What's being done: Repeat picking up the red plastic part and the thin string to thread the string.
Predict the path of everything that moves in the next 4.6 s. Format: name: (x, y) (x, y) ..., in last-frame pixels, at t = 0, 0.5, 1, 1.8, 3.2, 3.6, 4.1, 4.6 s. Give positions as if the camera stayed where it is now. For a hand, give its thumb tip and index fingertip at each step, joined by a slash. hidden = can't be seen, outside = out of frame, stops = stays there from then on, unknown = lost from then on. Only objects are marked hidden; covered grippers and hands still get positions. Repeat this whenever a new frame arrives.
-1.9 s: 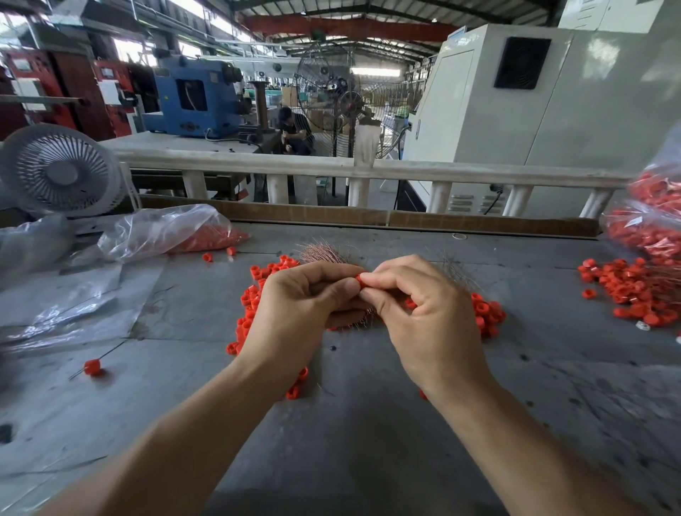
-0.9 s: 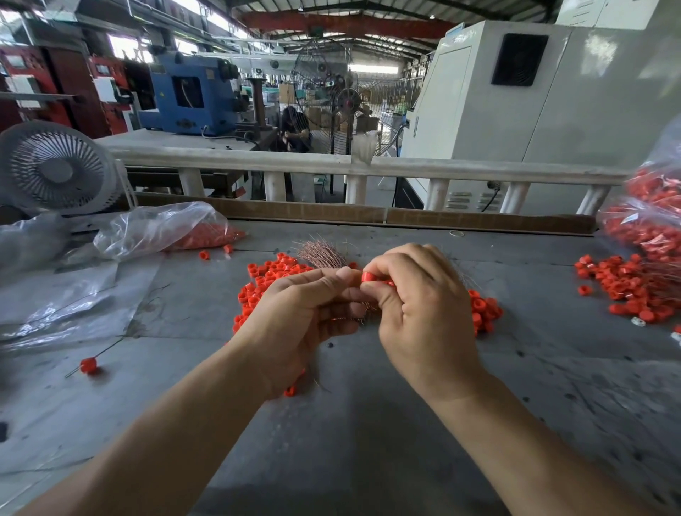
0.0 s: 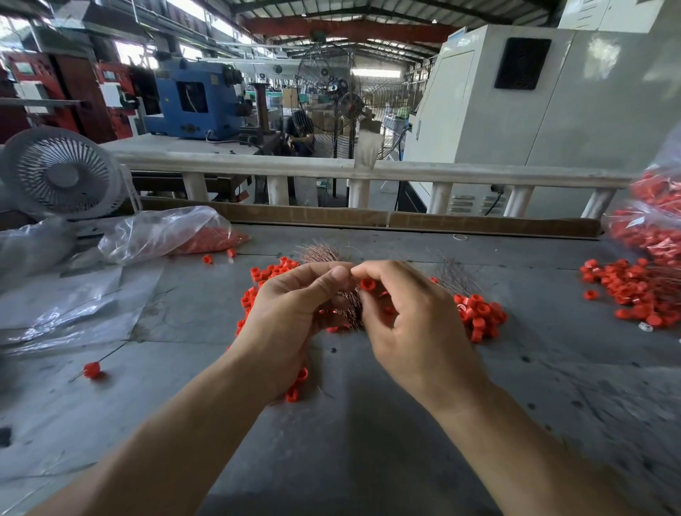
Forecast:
red plastic seal with string: (367, 285) (348, 300) (359, 296) hidden hidden hidden hidden hidden
left hand: (345, 276)/(353, 276) (334, 271)/(344, 276) (319, 258)/(342, 276) (330, 275)/(346, 284) (344, 283)/(357, 288) (385, 349)/(400, 341) (391, 348)/(400, 329) (387, 351)/(397, 334)
right hand: (364, 291)/(358, 271) (351, 306)/(349, 293) (357, 301)/(357, 289) (481, 288)/(482, 298) (407, 270)/(409, 279) (401, 278)/(402, 287) (401, 276)/(405, 277) (395, 294)/(395, 302)

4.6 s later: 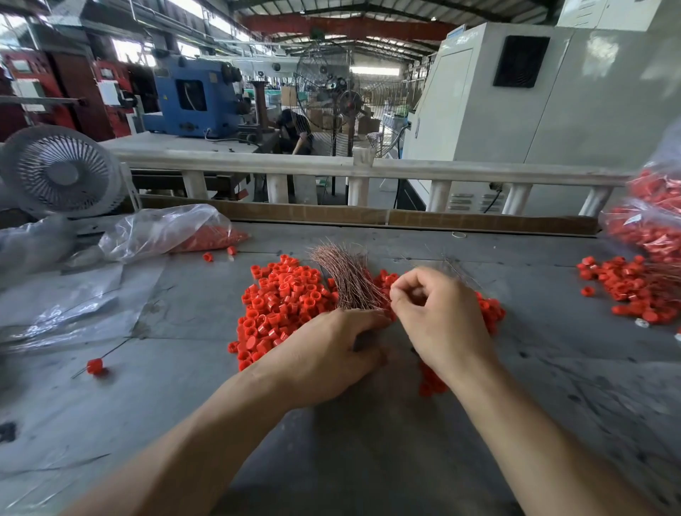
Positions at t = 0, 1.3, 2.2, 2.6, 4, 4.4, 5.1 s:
thin wire string: hidden (380, 308) (391, 256) (382, 276) (378, 333) (380, 305) (375, 292)
left hand: (386, 348)/(396, 331) (379, 337)/(391, 326) (381, 339)/(389, 317) (352, 265)/(365, 263) (380, 312)/(385, 334) (325, 304)/(325, 306) (329, 303)/(326, 297)
right hand: (395, 291)/(394, 299) (384, 304)/(383, 305) (433, 253)/(428, 261) (406, 270)/(402, 283) (361, 288)/(360, 299) (394, 277)/(389, 286) (382, 284)/(379, 293)

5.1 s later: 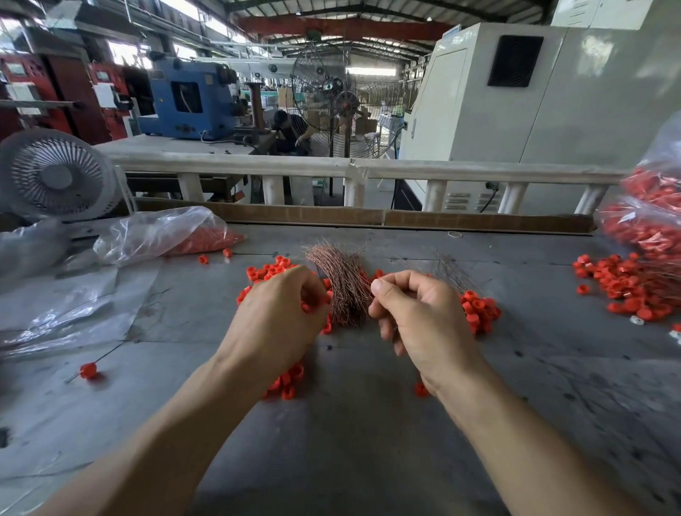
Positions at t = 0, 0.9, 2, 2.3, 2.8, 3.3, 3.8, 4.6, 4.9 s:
thin wire string: (370, 293) (363, 278) (361, 275) (359, 277) (360, 281) (364, 283) (362, 273) (361, 277) (362, 281)
red plastic cap: (308, 306) (351, 273) (346, 271) (347, 275) (351, 278) (356, 279) (351, 269) (352, 269) (356, 277)
left hand: (325, 304)/(322, 298) (349, 284)/(357, 261) (339, 277)/(355, 263) (339, 280)/(358, 264) (341, 285)/(361, 269) (343, 280)/(363, 267) (340, 273)/(360, 262) (341, 277)/(354, 267) (350, 281)/(361, 270)
right hand: (377, 284)/(374, 294) (371, 274)/(368, 280) (371, 282)/(366, 274) (370, 281)/(360, 271) (365, 285)/(362, 289) (366, 286)/(363, 294) (370, 278)/(358, 284) (368, 282)/(359, 275) (366, 279)/(363, 274)

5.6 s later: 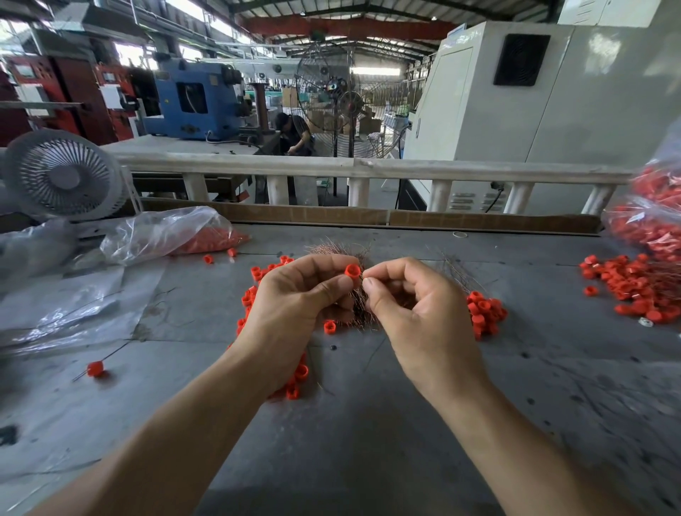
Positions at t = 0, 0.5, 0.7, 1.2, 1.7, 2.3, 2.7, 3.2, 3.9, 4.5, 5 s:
red plastic cap: (352, 271) (360, 275) (362, 275) (354, 268) (352, 275) (350, 278) (350, 279) (357, 278) (363, 282) (364, 277) (360, 275)
small red plastic insert: hidden hidden hidden hidden hidden hidden hidden (401, 259) (375, 279) (366, 274) (361, 273)
right hand: (366, 281)/(365, 280) (368, 283)/(367, 287) (371, 282)/(369, 286) (383, 280)/(367, 273) (377, 294)/(363, 287) (427, 322)/(428, 330) (423, 331)/(434, 341) (406, 266)/(402, 261) (375, 283)/(375, 279) (371, 284)/(368, 276) (366, 284)/(360, 273)

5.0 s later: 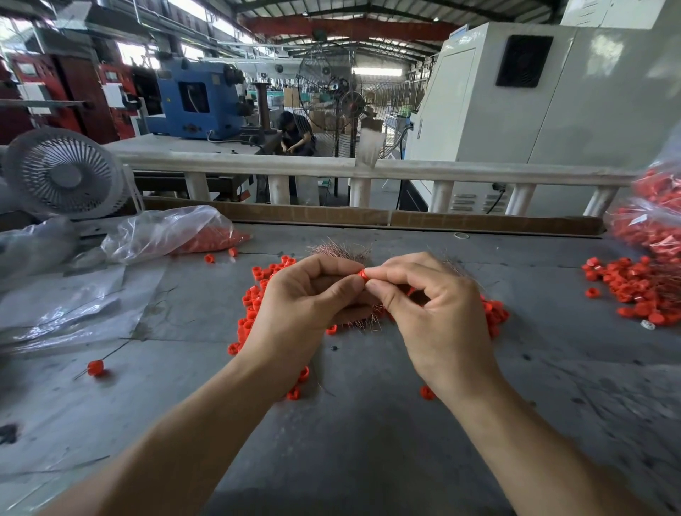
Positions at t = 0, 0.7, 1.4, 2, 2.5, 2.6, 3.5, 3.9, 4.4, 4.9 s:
thin wire string: hidden hidden hidden hidden hidden hidden hidden (357, 279) (346, 290) hidden
red plastic cap: (363, 276) (370, 277) (365, 282) (364, 285) (370, 281) (369, 281) (371, 284) (367, 291) (352, 306) hidden
left hand: (359, 283)/(361, 275) (356, 276)/(369, 283) (353, 278)/(365, 287) (351, 282)/(363, 291) (350, 274)/(367, 285) (348, 275)/(366, 285) (356, 277)/(362, 286) (348, 281)/(347, 278) (333, 278)/(341, 269) (328, 281)/(335, 288)
right hand: (368, 284)/(362, 274) (370, 283)/(375, 277) (363, 288)/(370, 280) (362, 291)/(368, 282) (374, 281)/(375, 284) (377, 281)/(377, 285) (359, 289)/(365, 276) (359, 296)/(359, 279) (349, 313)/(348, 297) (470, 286)/(473, 281)

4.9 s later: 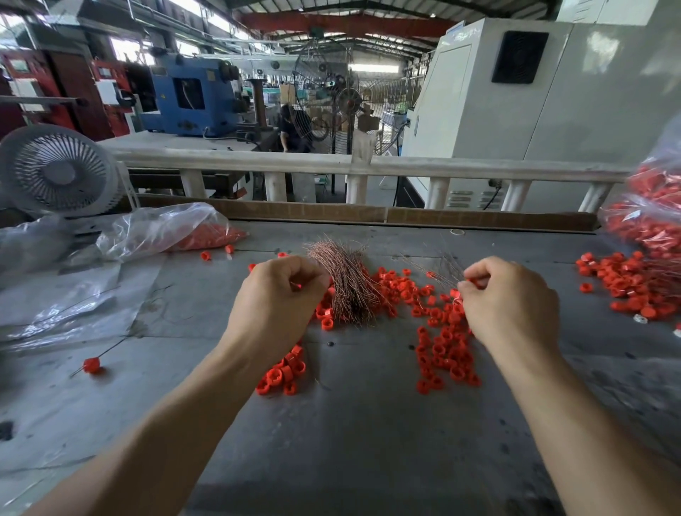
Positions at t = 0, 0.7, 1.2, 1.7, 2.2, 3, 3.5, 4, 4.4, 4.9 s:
thin wire string: hidden hidden hidden (360, 297) (369, 281) (423, 256) (391, 291) (378, 315) (379, 299) (364, 282)
left hand: (324, 277)/(331, 284) (319, 294)/(323, 299) (323, 315)/(296, 321) (306, 270)/(302, 287) (361, 291)/(360, 302) (359, 309)/(359, 322) (300, 289)/(296, 293) (306, 312)/(304, 312) (337, 285)/(335, 272) (348, 287)/(355, 263)
right hand: (465, 281)/(468, 276) (360, 319)/(377, 320) (361, 307)/(376, 319) (365, 295)/(373, 307) (385, 259)/(367, 261) (453, 242)/(437, 240) (400, 269)/(395, 267) (390, 279)/(382, 278) (382, 271)/(383, 279) (369, 279)/(365, 285)

